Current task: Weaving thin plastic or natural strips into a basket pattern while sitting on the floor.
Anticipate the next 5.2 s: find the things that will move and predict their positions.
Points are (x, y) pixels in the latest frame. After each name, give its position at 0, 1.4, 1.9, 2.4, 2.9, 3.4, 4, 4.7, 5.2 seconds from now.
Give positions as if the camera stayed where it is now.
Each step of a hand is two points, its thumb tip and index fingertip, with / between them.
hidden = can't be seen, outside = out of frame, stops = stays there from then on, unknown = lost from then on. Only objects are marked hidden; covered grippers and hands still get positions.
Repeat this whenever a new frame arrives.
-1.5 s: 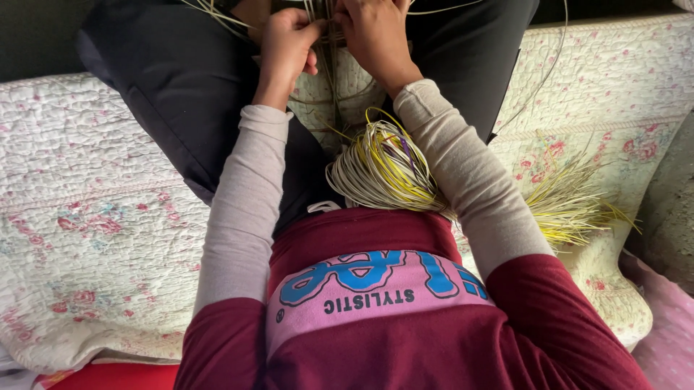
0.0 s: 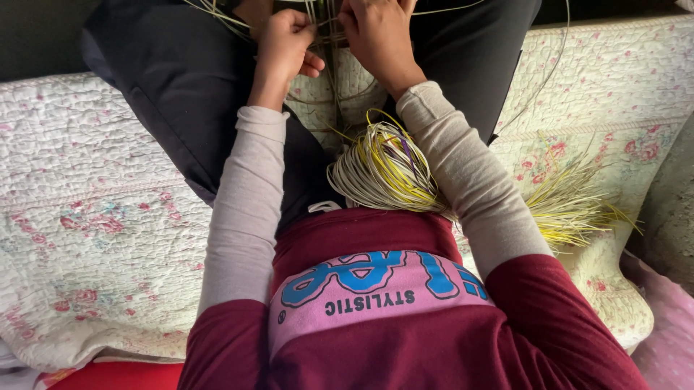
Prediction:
long cream weaving strip: (329, 21) (326, 25) (308, 34) (316, 23) (324, 27) (315, 27) (309, 54) (297, 93) (300, 134)
left hand: (313, 27)/(314, 25) (292, 50)/(290, 50) (38, 104)/(30, 103) (307, 40)/(313, 26) (303, 30)/(309, 33) (164, 71)/(166, 58) (21, 92)/(25, 90) outside unknown
right hand: (346, 13)/(347, 13) (349, 18)/(355, 15) (369, 15)/(372, 16) (356, 25)/(352, 24) (357, 14)/(347, 10) outside outside outside unknown

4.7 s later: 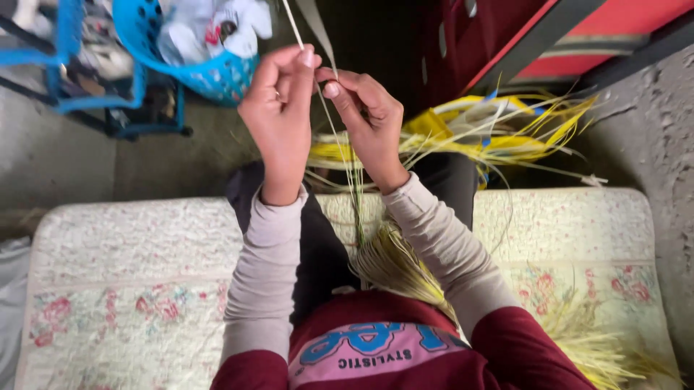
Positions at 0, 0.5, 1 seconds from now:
long cream weaving strip: (339, 146) (340, 156) (343, 121)
left hand: (310, 61)/(306, 52) (294, 27)/(293, 18) outside
right hand: (328, 89)/(325, 73) (349, 42)/(342, 21) outside

